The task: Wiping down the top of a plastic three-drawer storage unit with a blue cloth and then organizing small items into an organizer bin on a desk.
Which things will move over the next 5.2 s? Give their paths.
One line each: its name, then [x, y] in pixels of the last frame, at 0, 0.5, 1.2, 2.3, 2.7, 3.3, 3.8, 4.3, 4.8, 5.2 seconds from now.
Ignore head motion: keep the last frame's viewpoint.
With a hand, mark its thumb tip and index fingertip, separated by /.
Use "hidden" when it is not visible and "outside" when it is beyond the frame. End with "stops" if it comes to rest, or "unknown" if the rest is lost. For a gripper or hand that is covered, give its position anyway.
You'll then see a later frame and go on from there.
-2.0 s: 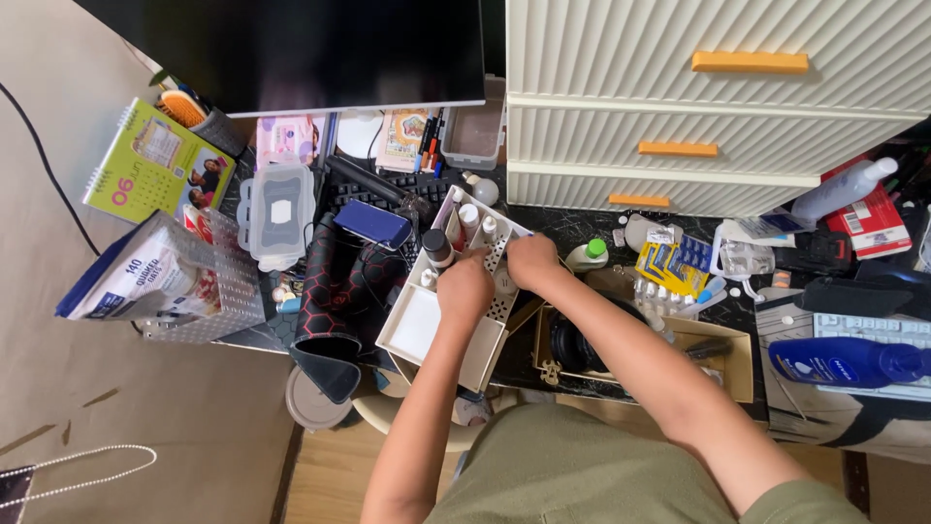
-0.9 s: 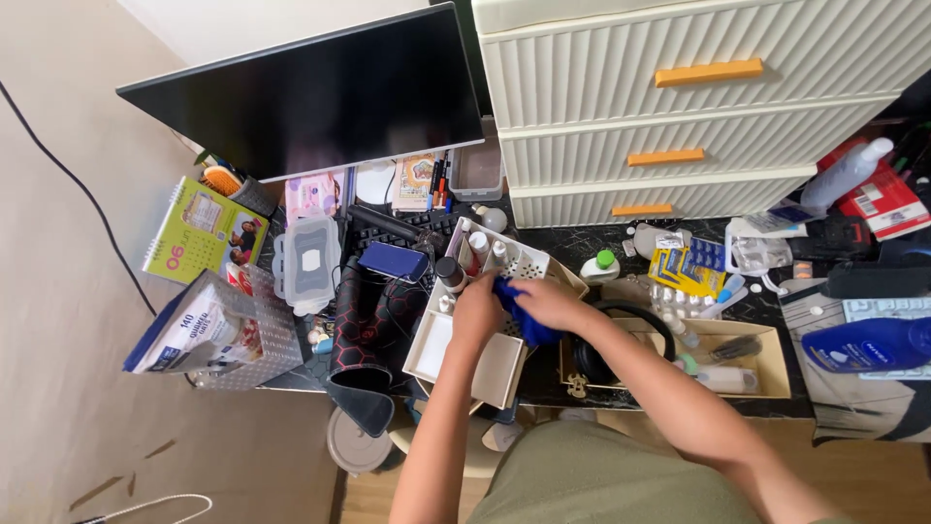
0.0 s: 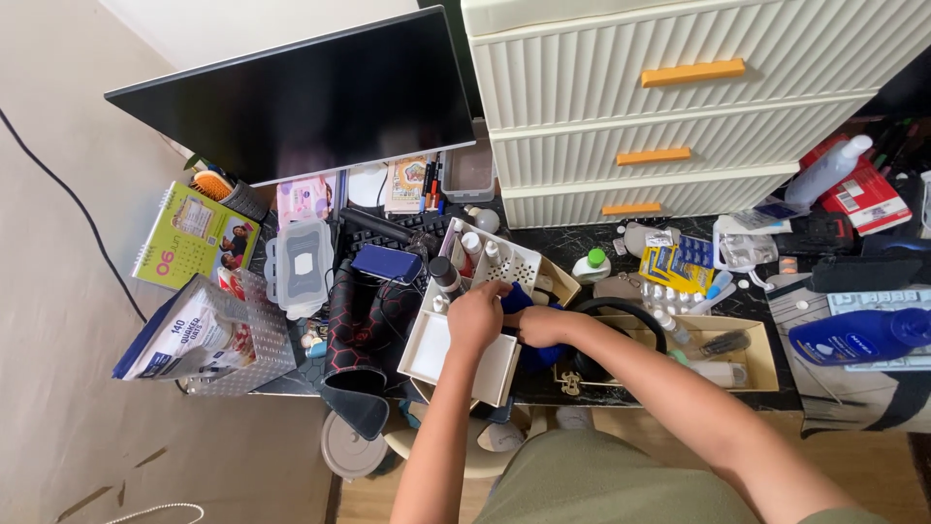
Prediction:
blue cloth: [529, 323] [531, 305] [530, 323] [524, 314] [536, 323] [525, 273] [507, 270] [514, 258] [525, 307] [516, 306]
left hand: [493, 297]/[509, 289] [491, 301]/[508, 291] [490, 299]/[504, 291] [490, 304]/[502, 296] [493, 299]/[501, 294] [488, 303]/[494, 302] [488, 302]/[496, 304] [490, 299]/[497, 304] [473, 297]/[478, 298] [433, 318]/[437, 304]
right hand: [521, 338]/[493, 327] [528, 338]/[499, 322] [524, 336]/[497, 324] [530, 338]/[512, 330] [526, 333]/[504, 330] [529, 244]/[514, 237] [512, 281]/[512, 273] [509, 293]/[506, 286] [489, 306]/[487, 302] [497, 315]/[496, 312]

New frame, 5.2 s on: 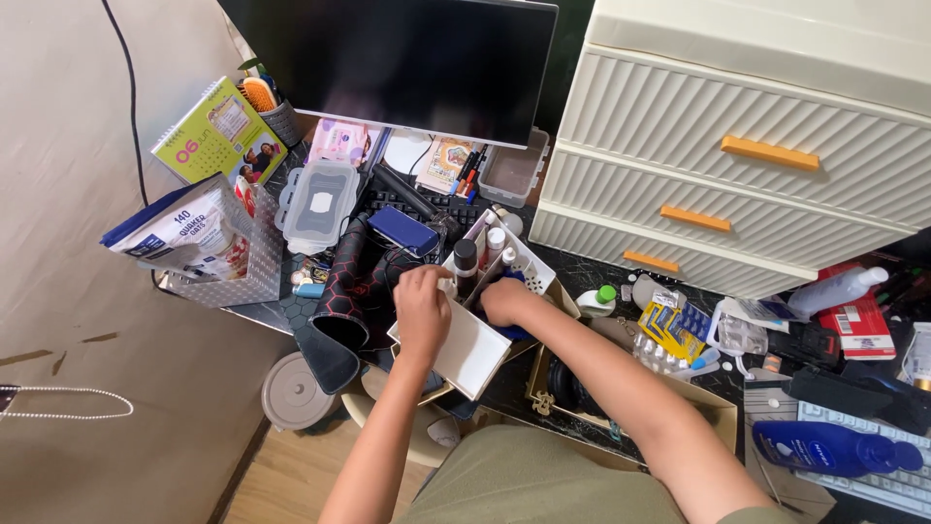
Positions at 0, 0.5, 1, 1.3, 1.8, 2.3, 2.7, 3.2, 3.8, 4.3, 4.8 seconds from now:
blue cloth: [514, 313] [511, 336] [527, 307] [517, 303] [501, 319] [486, 321] [483, 320] [493, 336] [485, 341] [487, 337] [499, 340]
left hand: [442, 293]/[450, 280] [430, 288]/[441, 265] [435, 264]/[455, 251] [435, 264]/[456, 247] [434, 262]/[449, 243] [434, 259]/[446, 244] stops
right hand: [493, 315]/[492, 312] [489, 321]/[488, 321] [542, 289]/[526, 286] [524, 284]/[509, 271] [471, 309]/[468, 308] [474, 300]/[478, 290] [477, 300]/[483, 291] [472, 308]/[468, 295] [474, 321]/[467, 303] [490, 319]/[482, 306] [499, 312]/[494, 295]

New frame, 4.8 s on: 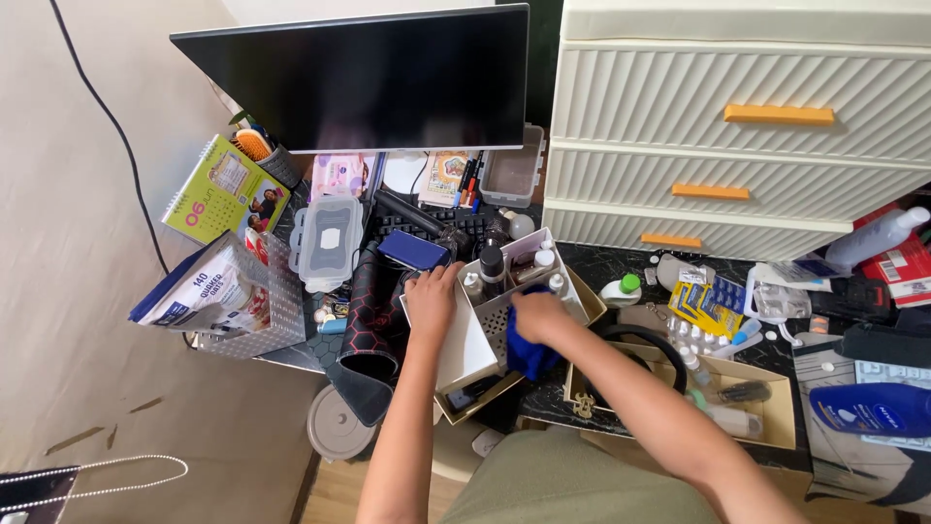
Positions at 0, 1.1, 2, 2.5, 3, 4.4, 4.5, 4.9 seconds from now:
blue cloth: [529, 345] [521, 341] [559, 286] [571, 259] [567, 266] [547, 275] [557, 266] [631, 226]
white plastic organizer bin: [492, 309] [496, 307] [512, 328] stops
black-capped spray bottle: [492, 268] [492, 268] [492, 268] [492, 268] [495, 262] [501, 269] [500, 272] [510, 280]
left hand: [449, 280]/[460, 263] [452, 278]/[459, 265] [466, 292]/[468, 283] [484, 293]/[476, 250] [509, 272]/[480, 246] [509, 292]/[495, 265] [510, 295]/[493, 268] [520, 301]/[497, 246]
right hand: [525, 317]/[517, 300] [513, 315]/[501, 307] [578, 251]/[568, 251] [601, 236]/[575, 229] [594, 246]/[586, 215] [574, 252]/[572, 235] [594, 237]/[586, 225] [693, 187]/[667, 176]

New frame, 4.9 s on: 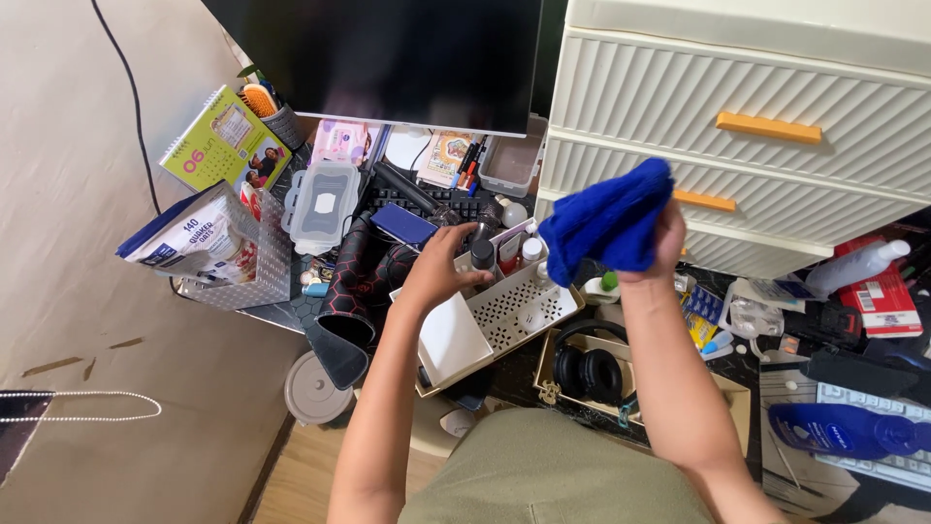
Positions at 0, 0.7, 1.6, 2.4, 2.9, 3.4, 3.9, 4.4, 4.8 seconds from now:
blue cloth: [607, 221] [594, 219] [538, 238] [539, 233] [545, 246] [542, 261] [569, 260] [602, 253] [588, 237]
left hand: [491, 282]/[475, 226] [501, 237]/[496, 232] [534, 206]/[526, 209] [524, 188]/[524, 190] [515, 207]/[515, 207] [517, 204]/[512, 208] [492, 195]/[485, 200] [522, 244]/[517, 235] [510, 242]/[504, 234]
right hand: [670, 188]/[646, 174] [624, 204]/[638, 172] [534, 225]/[552, 200] [526, 225]/[544, 202] [566, 216]/[552, 226] [556, 221]/[547, 207] [612, 207]/[584, 211] [657, 197]/[625, 198] [632, 189]/[604, 187]

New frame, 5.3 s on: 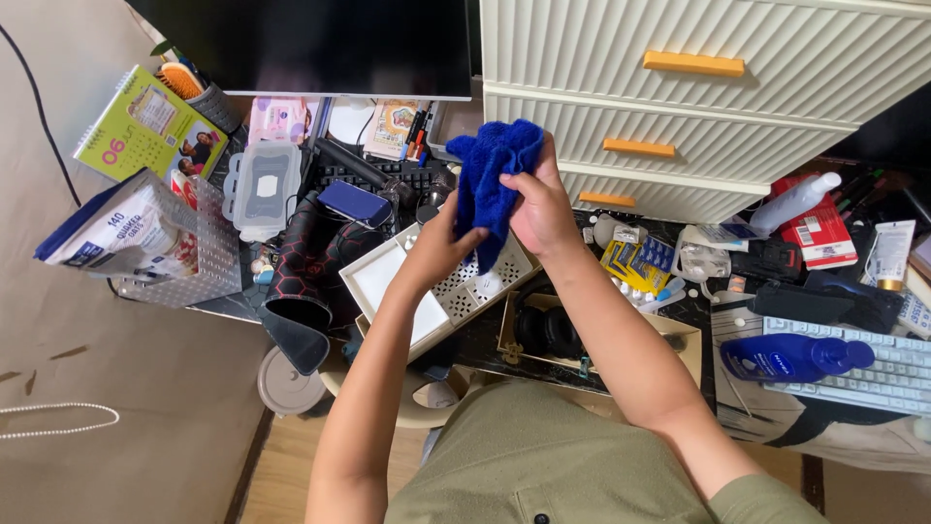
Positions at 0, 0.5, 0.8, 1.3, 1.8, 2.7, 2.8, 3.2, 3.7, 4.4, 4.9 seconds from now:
blue cloth: [492, 182] [461, 222] [453, 237] [391, 306] [367, 280] [373, 294] [376, 301] [367, 295] [459, 325] [398, 396] [361, 274]
white plastic organizer bin: [436, 282] [436, 282] [436, 282] [417, 262] [414, 270] [412, 272] [411, 268] [413, 274] [415, 277] [430, 274] [424, 272]
left hand: [487, 237]/[464, 182] [431, 209]/[433, 199] [433, 245]/[440, 217] [360, 277]/[348, 249] [333, 277]/[322, 253] [337, 273]/[332, 250] [340, 276]/[333, 252] [339, 279]/[318, 256] [338, 287]/[326, 257] [349, 288]/[342, 259] [331, 275]/[330, 252]
right hand: [505, 180]/[520, 127] [468, 224]/[490, 165] [454, 241]/[460, 219] [386, 345]/[379, 323] [368, 287]/[357, 267] [374, 314]/[363, 301] [383, 323]/[369, 308] [380, 332]/[356, 301] [462, 311]/[477, 288] [403, 389]/[403, 365] [362, 310]/[343, 282]

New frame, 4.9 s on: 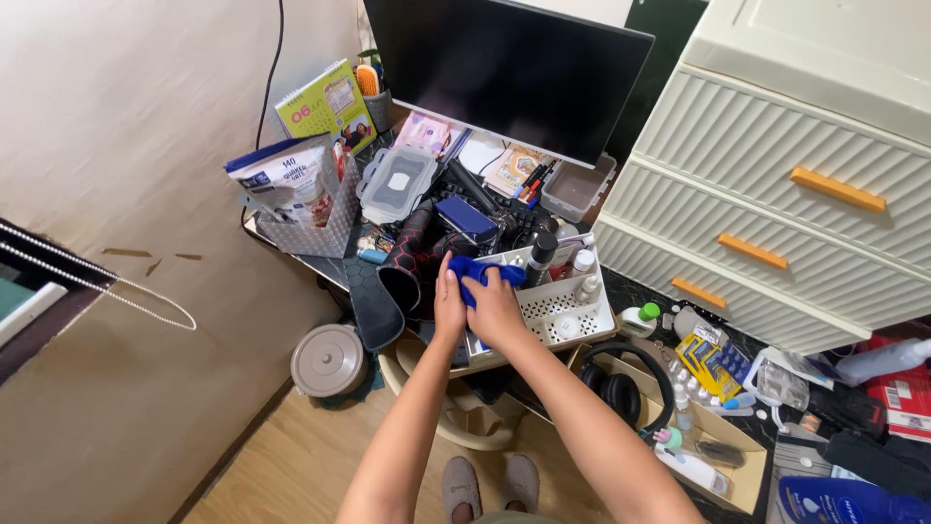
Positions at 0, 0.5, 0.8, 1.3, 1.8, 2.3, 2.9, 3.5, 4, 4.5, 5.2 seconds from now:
blue cloth: [480, 278] [481, 327] [505, 263] [506, 286] [497, 298] [503, 299] [472, 284] [478, 314] [480, 275] [472, 305] [553, 277]
left hand: [449, 270]/[451, 253] [452, 270]/[456, 255] [453, 271]/[455, 256] [454, 273]/[456, 263] [448, 270]/[452, 261] [447, 267]/[452, 257] [449, 263]/[453, 251] [447, 261]/[453, 250] [450, 262]/[459, 255] [451, 264]/[444, 252] [528, 268]/[555, 283]
right hand: [468, 308]/[463, 278] [491, 340]/[482, 344] [510, 279]/[507, 279] [475, 302]/[470, 282] [498, 327]/[488, 320] [467, 317]/[461, 300] [484, 298]/[478, 290] [485, 319]/[482, 297] [495, 259]/[496, 243] [479, 314]/[465, 295] [541, 310]/[555, 285]

